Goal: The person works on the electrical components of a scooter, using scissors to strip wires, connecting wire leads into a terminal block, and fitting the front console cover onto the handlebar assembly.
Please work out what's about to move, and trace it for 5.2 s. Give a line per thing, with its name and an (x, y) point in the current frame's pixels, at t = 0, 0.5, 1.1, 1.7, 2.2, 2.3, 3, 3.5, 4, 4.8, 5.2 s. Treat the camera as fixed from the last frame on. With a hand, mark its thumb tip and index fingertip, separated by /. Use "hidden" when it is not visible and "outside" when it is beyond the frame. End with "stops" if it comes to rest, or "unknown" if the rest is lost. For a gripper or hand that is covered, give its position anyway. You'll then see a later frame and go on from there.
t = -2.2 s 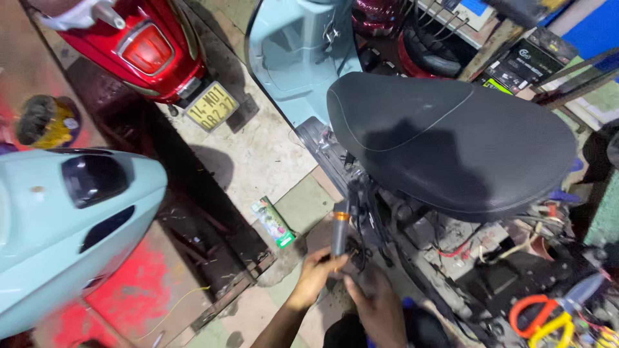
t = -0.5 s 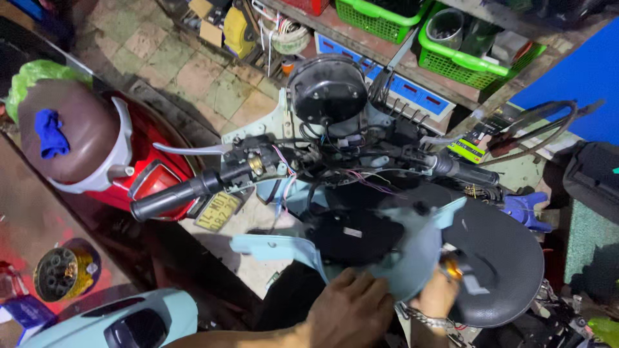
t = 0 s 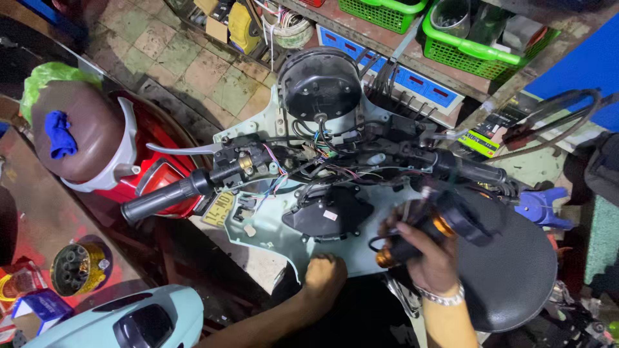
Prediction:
black throttle grip with orange rings and cable: (422, 237) (404, 231) (395, 231) (386, 214) (391, 207) (396, 206) (404, 209) (391, 210) (380, 209) (386, 199) (420, 188)
light blue console cover with display: (324, 224) (319, 215) (317, 197) stops
left hand: (332, 282)/(327, 272) (332, 250)/(329, 242) (374, 223)/(369, 212) (325, 190)/(331, 193) (326, 187)/(334, 182) (330, 183)/(337, 180) (313, 174)/(299, 172) (324, 191)/(321, 182) (329, 190)/(329, 189) (311, 190)/(321, 182) (278, 178)/(283, 166)
right hand: (405, 227)/(409, 212) (388, 221)/(388, 206) (376, 238)/(375, 210) (350, 216)/(366, 207) (353, 202)/(371, 195) (357, 201)/(376, 197) (368, 200)/(379, 191) (347, 207)/(362, 202) (335, 217)/(352, 208) (342, 205)/(352, 198) (388, 174)/(399, 166)

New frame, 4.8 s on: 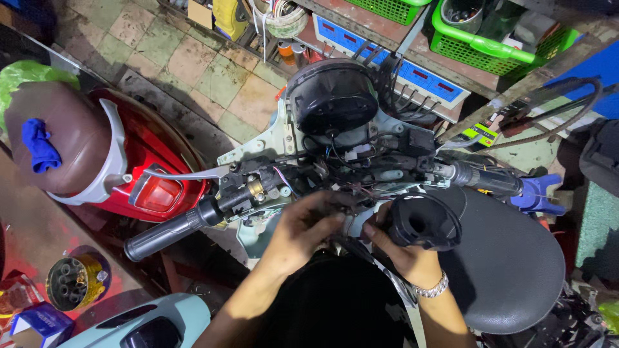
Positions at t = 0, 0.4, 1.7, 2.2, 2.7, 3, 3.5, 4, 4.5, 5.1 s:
black throttle grip with orange rings and cable: (414, 222) (450, 211) (298, 144) stops
white wire harness connector: (357, 152) (357, 152) (357, 152) (357, 152) (357, 152) (357, 152) (360, 148) (348, 144) stops
left hand: (340, 221)/(349, 211) (308, 216)/(313, 202) (278, 238)/(273, 224) (360, 236)/(353, 209) (393, 180)/(384, 182) (382, 175)/(371, 161) (352, 149)/(352, 141) (339, 144)/(360, 125) (350, 143)/(357, 126) (353, 148)/(352, 131)
right hand: (369, 231)/(380, 224) (419, 200)/(430, 191) (294, 250)/(285, 192) (412, 217)/(380, 216) (390, 199)/(385, 216) (403, 189)/(391, 194) (408, 156)/(402, 159) (385, 132)/(380, 132) (361, 139)/(367, 145) (377, 149)/(371, 141)

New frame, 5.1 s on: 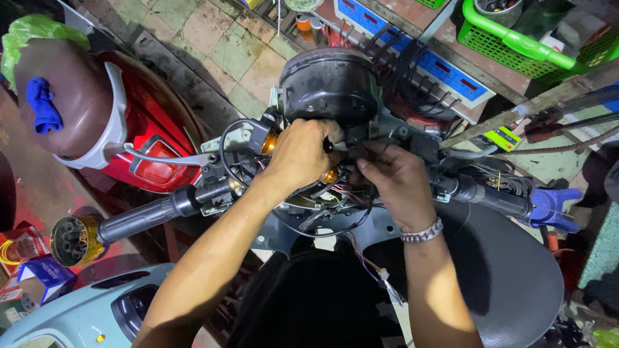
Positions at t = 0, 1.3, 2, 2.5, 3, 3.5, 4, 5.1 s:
white wire harness connector: (339, 146) (339, 149) (343, 150) (344, 152) (344, 153) (346, 150) (353, 149) (349, 155)
left hand: (336, 157)/(338, 138) (335, 158)/(339, 140) (334, 159)/(341, 146) (331, 157)/(333, 146) (307, 154)/(333, 133) (329, 167)/(335, 138) (337, 161)/(339, 143) (330, 163)/(330, 153)
right hand: (361, 161)/(358, 150) (354, 158)/(356, 151) (355, 154)/(358, 147) (356, 157)/(356, 150) (355, 160)/(353, 155) (356, 157)/(355, 147) (365, 146)/(353, 143) (358, 163)/(361, 154)

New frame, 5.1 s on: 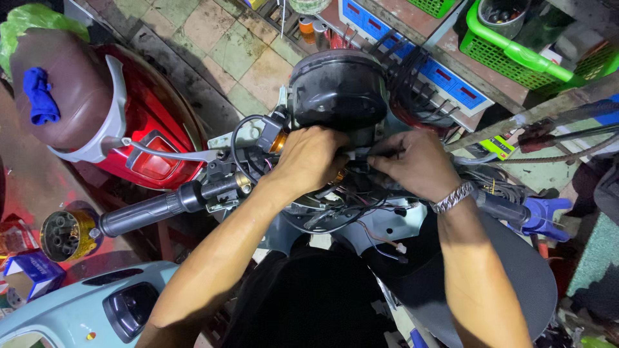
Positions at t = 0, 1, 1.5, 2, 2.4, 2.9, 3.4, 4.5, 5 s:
right hand: (372, 162)/(375, 153) (393, 163)/(397, 145) (385, 154)/(388, 144) (371, 156)/(376, 154) (369, 156)/(376, 152) (369, 156)/(372, 151) (369, 155)/(374, 151) (364, 153)/(368, 145) (359, 157)/(365, 150)

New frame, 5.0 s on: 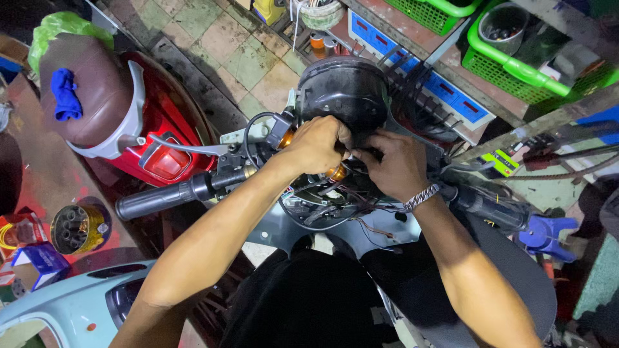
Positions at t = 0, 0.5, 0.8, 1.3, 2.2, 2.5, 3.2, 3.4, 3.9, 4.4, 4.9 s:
black throttle grip with orange rings and cable: (287, 140) (287, 140) (287, 140) (287, 140) outside outside (528, 346) (500, 313) (464, 275) (407, 295) (410, 293)
light blue console cover with display: (325, 218) (325, 218) (341, 225) (331, 228) (318, 226) (318, 226) (349, 280) (360, 148) (351, 143) stops
white wire harness connector: (348, 154) (357, 163) (357, 163) (357, 163) hidden hidden hidden hidden hidden hidden hidden
left hand: (343, 157)/(348, 148) (319, 206)/(318, 193) (335, 233)/(335, 225) (309, 273)/(317, 257) outside (279, 276)/(300, 263) (260, 237)/(250, 223) (276, 100)/(272, 116) (304, 184)/(291, 167) (388, 177)/(391, 187) (392, 174)/(395, 181)
right hand: (354, 153)/(360, 147) (402, 246)/(403, 246) (433, 225)/(435, 221) (413, 224)/(410, 221) (481, 317)/(489, 300) outside (537, 302)/(534, 303) (503, 274)/(500, 271) (437, 264)/(444, 256) (396, 308)/(399, 288) (407, 306)/(419, 273)

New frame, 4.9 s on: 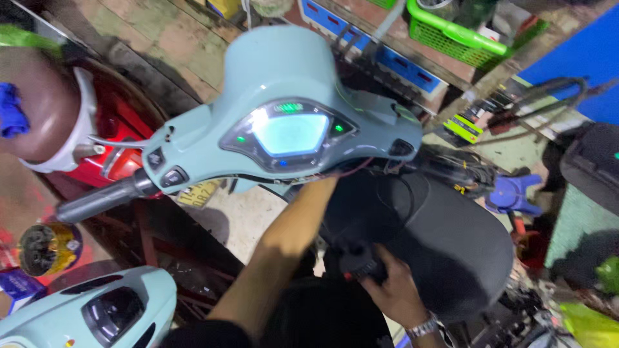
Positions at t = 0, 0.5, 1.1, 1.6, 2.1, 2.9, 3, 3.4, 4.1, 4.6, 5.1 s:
black throttle grip with orange rings and cable: (362, 263) (329, 246) (343, 260) (363, 272) (350, 283) (347, 280) (344, 277) (341, 266) (345, 269) (345, 268) (351, 278)
left hand: (344, 153)/(348, 159) (332, 246)/(333, 232) (318, 241)/(311, 201) (316, 273)/(302, 216) (331, 293)/(335, 254) (318, 276)/(318, 246) (316, 276)/(315, 245) (317, 269)/(314, 242) (321, 266)/(319, 243) (324, 265)/(320, 239) (325, 281)/(325, 249)
right hand: (362, 277)/(373, 244) (325, 262)/(341, 245) (336, 277)/(348, 250) (373, 285)/(376, 247) (352, 304)/(346, 289) (403, 202)/(416, 175) (396, 219)/(403, 198) (340, 290)/(345, 262) (349, 287)/(352, 251) (353, 285)/(355, 248) (357, 293)/(351, 281)

